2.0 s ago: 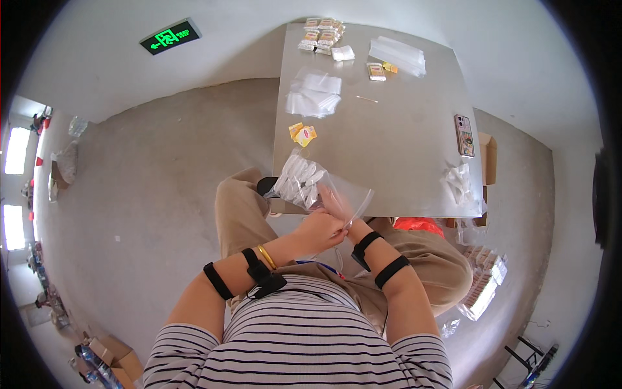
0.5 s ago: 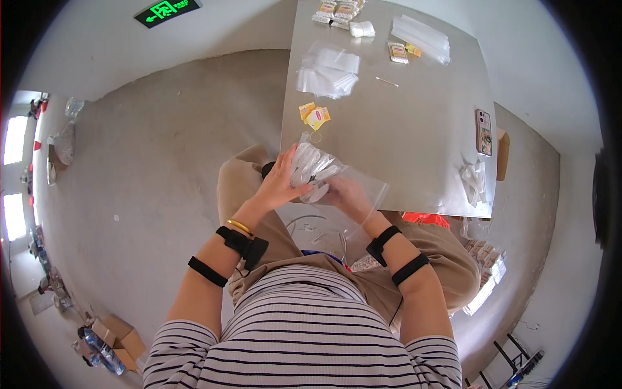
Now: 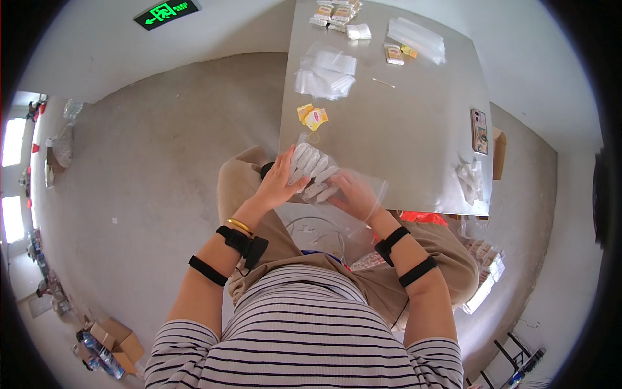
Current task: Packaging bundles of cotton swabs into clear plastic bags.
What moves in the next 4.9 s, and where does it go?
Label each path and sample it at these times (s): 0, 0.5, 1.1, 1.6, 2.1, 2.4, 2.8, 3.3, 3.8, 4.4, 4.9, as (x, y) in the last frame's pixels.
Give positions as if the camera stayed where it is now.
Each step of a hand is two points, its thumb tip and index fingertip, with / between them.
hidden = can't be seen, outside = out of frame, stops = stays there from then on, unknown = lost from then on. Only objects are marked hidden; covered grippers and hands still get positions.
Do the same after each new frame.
large clear zip bag of swab packs: (330, 181) (330, 181) (331, 184) (338, 191) (322, 225) (322, 225) (322, 225) (322, 225) (322, 225) (339, 193) (344, 189)
small pack of cotton swabs: hidden hidden hidden (402, 200) (369, 198) (365, 226) (364, 242) (329, 169) (375, 153) (406, 144) (406, 144)
small pack of cotton swabs: hidden hidden hidden (408, 226) (409, 207) (439, 187) (419, 184) (410, 190) stops
left hand: (309, 184)/(292, 145) (314, 179)/(327, 160) (311, 178)/(325, 159) (315, 177)/(322, 155) (375, 213)/(391, 189) (376, 244)/(398, 219) (373, 256)/(396, 243) (337, 182)/(352, 156) (332, 169)/(322, 142) (302, 161)/(281, 141) (315, 188)/(304, 139)
right hand: (334, 201)/(330, 183) (331, 203)/(325, 180) (342, 204)/(330, 186) (419, 234)/(422, 219) (408, 236)/(406, 228) (441, 207)/(448, 192) (428, 190)/(430, 176) (402, 192)/(417, 172) (385, 160)/(376, 157) (379, 217)/(375, 214) (354, 198)/(347, 196)

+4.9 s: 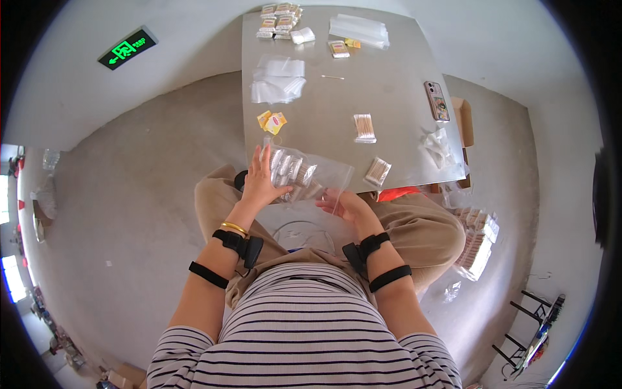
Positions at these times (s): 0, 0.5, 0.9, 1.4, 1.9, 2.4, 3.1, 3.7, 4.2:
large clear zip bag of swab packs: (306, 176) (302, 169) (298, 164) (294, 168) (291, 172) (282, 173) (277, 177) (283, 173) (291, 169)
left hand: (287, 189)/(267, 144) (287, 187)/(265, 142) (283, 185)/(262, 148) (278, 186)/(267, 162) (325, 230)/(314, 222) (332, 216)/(324, 214) (328, 232)/(319, 231) (286, 191)/(278, 158) (291, 197)/(286, 160)
right hand: (327, 191)/(321, 191) (305, 169)/(308, 172) (298, 163)/(305, 165) (301, 188)/(300, 185) (295, 191)/(300, 187) (286, 196)/(285, 192) (272, 201)/(274, 198) (282, 195)/(279, 196) (302, 184)/(296, 165)

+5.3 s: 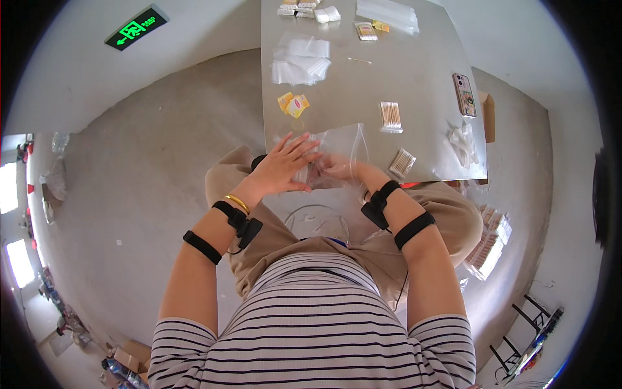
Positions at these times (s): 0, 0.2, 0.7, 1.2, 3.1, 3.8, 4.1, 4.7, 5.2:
cotton swab pack with yellow label: (365, 31) (365, 31) (365, 31) (365, 31) (365, 31) (365, 31) (361, 31) (426, 119) (409, 164)
left hand: (310, 189)/(322, 153) (310, 190)/(322, 153) (302, 172)/(304, 136) (293, 162)/(278, 154) (309, 174)/(321, 145) (306, 181)/(315, 153) unknown
right hand: (316, 172)/(313, 178) (319, 180)/(316, 187) (309, 172)/(313, 173) (312, 179)/(316, 176) (314, 156)/(321, 144) (367, 46)/(376, 42) (360, 41)/(371, 32) (436, 124)/(423, 118) (403, 173)/(416, 152)

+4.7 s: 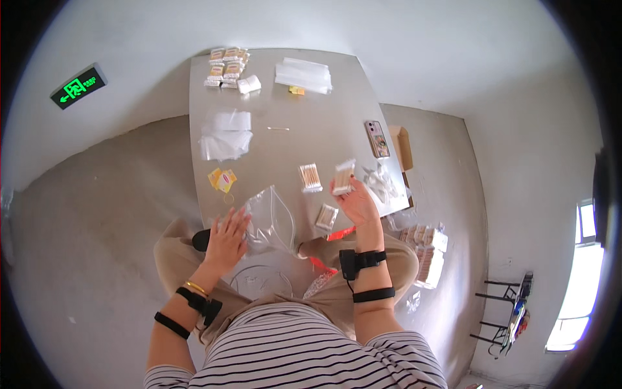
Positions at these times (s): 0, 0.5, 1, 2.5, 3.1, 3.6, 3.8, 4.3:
small pack of cotton swabs: (327, 217) (327, 217) (323, 227) (317, 198) (298, 216) (282, 216) (275, 214) (265, 237)
cotton swab pack with yellow label: (343, 178) (333, 216) (326, 221) (321, 196) (312, 213) (288, 218) (283, 214) (274, 232)
right hand: (353, 178)/(341, 174) (330, 224)/(339, 203) (327, 219)/(319, 211) (323, 205)/(322, 188) (304, 213)/(293, 203) (282, 224)/(287, 207) (274, 223)/(272, 207) (265, 237)/(264, 219)

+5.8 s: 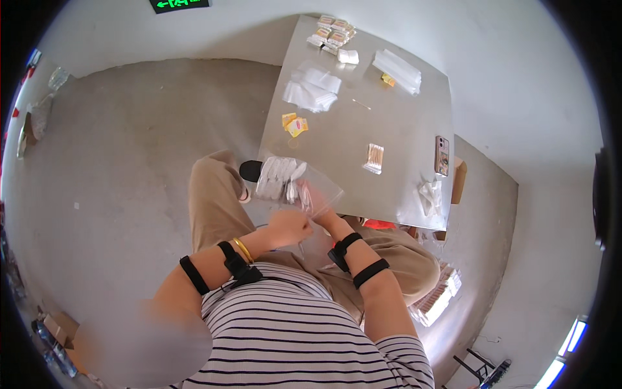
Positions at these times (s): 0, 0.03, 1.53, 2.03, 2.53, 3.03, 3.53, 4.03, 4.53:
left hand: (309, 224)/(299, 231) (311, 229)/(301, 237) (296, 202)/(306, 175) (296, 199)/(302, 171) (285, 207)/(294, 165) (282, 198)/(293, 165) (285, 195)/(299, 167) (286, 195)/(294, 162) (284, 194)/(292, 160)
right hand: (294, 205)/(295, 183) (292, 206)/(293, 184) (296, 215)/(297, 191) (280, 203)/(289, 186) (280, 202)/(283, 188) (288, 190)/(296, 172) (291, 187)/(298, 164) (294, 182)/(298, 168) (286, 185)/(288, 182)

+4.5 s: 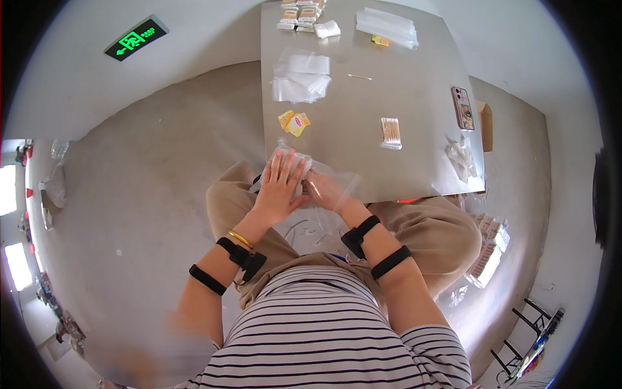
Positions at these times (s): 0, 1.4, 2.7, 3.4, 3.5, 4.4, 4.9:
large clear zip bag of swab packs: (312, 180) (320, 180) (326, 179) (327, 179) (327, 179) (320, 178) (325, 177)
left hand: (306, 198)/(304, 163) (320, 198)/(317, 166) (319, 189)/(319, 159) (324, 195)/(322, 160) (325, 196)/(326, 162) (327, 194)/(329, 170) (294, 177)/(285, 170)
right hand: (307, 187)/(308, 183) (318, 172)/(314, 172) (319, 170)/(318, 171) (318, 189)/(314, 191) (318, 192)/(311, 192) (318, 178)/(313, 172) (319, 170)/(312, 175)

